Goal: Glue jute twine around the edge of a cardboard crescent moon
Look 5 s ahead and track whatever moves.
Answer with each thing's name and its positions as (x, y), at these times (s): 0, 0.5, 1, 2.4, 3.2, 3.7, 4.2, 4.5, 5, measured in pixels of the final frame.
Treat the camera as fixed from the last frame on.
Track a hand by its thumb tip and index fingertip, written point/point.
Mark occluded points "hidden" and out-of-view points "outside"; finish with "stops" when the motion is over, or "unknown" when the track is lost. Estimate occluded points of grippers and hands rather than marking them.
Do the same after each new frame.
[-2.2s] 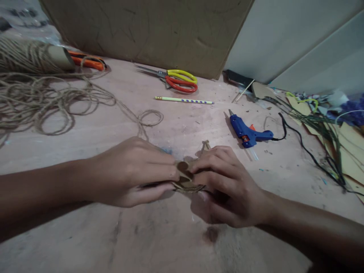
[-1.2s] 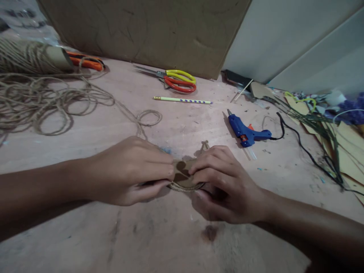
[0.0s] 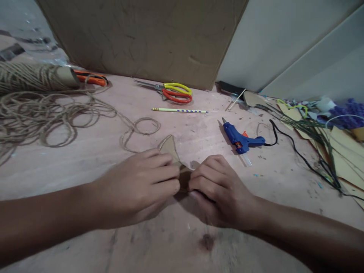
cardboard crescent moon: (182, 173) (180, 172) (177, 170) (167, 194) (175, 198) (177, 197) (175, 197) stops
blue hot glue gun: (238, 139) (238, 139) (238, 139) (238, 139) (237, 140) (247, 139) (233, 188) (220, 188) (221, 190)
jute twine strand: (159, 149) (155, 154) (154, 152) (136, 127) (168, 163) (167, 171) (167, 173) stops
left hand: (174, 187)/(169, 199) (175, 187)/(175, 201) (167, 186)/(169, 203) (164, 165)/(175, 164) (166, 192)/(185, 165) (171, 192)/(164, 179) (170, 192)/(163, 178) (171, 192)/(163, 180) (171, 191)/(163, 182)
right hand: (191, 187)/(189, 194) (192, 188)/(184, 197) (192, 189)/(182, 191) (233, 142)/(230, 143) (245, 146)/(244, 138) (237, 140)/(244, 142) (210, 189)/(221, 184) (203, 194)/(204, 181) (201, 194)/(205, 185)

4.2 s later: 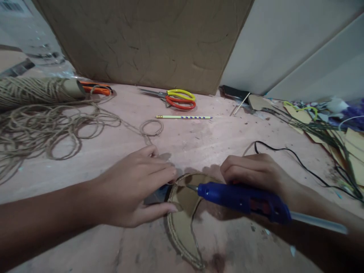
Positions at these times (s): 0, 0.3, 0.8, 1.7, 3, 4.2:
blue hot glue gun: (245, 200) (229, 199) (230, 202) (231, 201) (237, 195) (247, 188)
right hand: (220, 202)/(232, 198) (211, 206)/(212, 193) (210, 206)/(213, 198) (212, 196)/(218, 196) (216, 197)/(223, 191) (222, 190)/(232, 189)

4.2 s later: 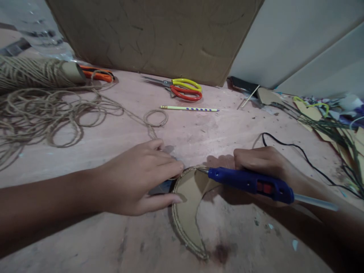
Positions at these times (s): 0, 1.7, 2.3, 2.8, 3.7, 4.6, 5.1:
cardboard crescent moon: (187, 206) (188, 213) (184, 163) (184, 174) (185, 184) stops
blue hot glue gun: (251, 183) hidden (242, 137) (247, 144) stops
jute twine strand: (176, 177) (175, 186) (141, 138) (173, 175) (175, 183) (176, 187) (176, 189)
left hand: (182, 199)/(174, 184) (186, 222)/(167, 196) (180, 191)/(178, 180) (165, 167)/(173, 163) (160, 171)/(154, 180) (163, 176)/(156, 185) (165, 178)/(161, 190)

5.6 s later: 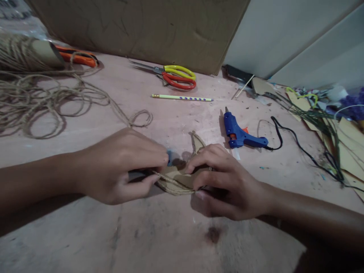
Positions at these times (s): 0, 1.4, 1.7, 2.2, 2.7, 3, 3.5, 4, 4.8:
right hand: (199, 191)/(195, 193) (196, 194)/(190, 193) (199, 193)/(189, 194) (199, 192)/(187, 194) (187, 200)/(185, 196) (187, 199)/(185, 197) (185, 200)/(182, 197) (186, 199)/(186, 198) (191, 197)/(187, 197)

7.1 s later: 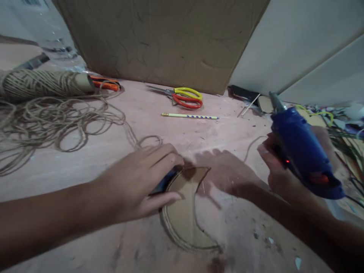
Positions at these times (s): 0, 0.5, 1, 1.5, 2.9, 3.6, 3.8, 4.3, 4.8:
cardboard crescent moon: (180, 212) (176, 175) (173, 178) (172, 180) (170, 186) stops
blue hot glue gun: (303, 149) (245, 144) (224, 167) (221, 169) (216, 172) stops
jute twine strand: (173, 177) (163, 153) (161, 157) (161, 161) (159, 157) stops
left hand: (183, 191)/(181, 172) (171, 165)/(170, 145) (166, 170)/(182, 147) (166, 168)/(176, 154) (163, 162)/(169, 160) (167, 161)/(169, 161) stops
right hand: (255, 146)/(264, 142) (224, 158)/(229, 148) (217, 169)/(213, 164) (212, 169)/(210, 168) (208, 173)/(203, 166) (209, 171)/(208, 168) (210, 171)/(211, 168) (211, 169)/(213, 168) (209, 170)/(209, 168)

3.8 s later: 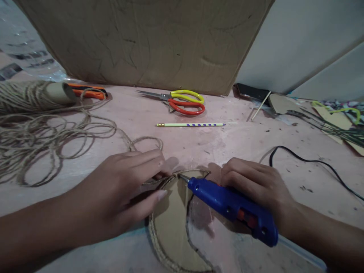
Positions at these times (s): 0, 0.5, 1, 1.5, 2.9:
right hand: (220, 196)/(223, 196) (221, 193)/(225, 195) (219, 195)/(220, 195) (220, 205)/(217, 196) (223, 195)/(227, 194)

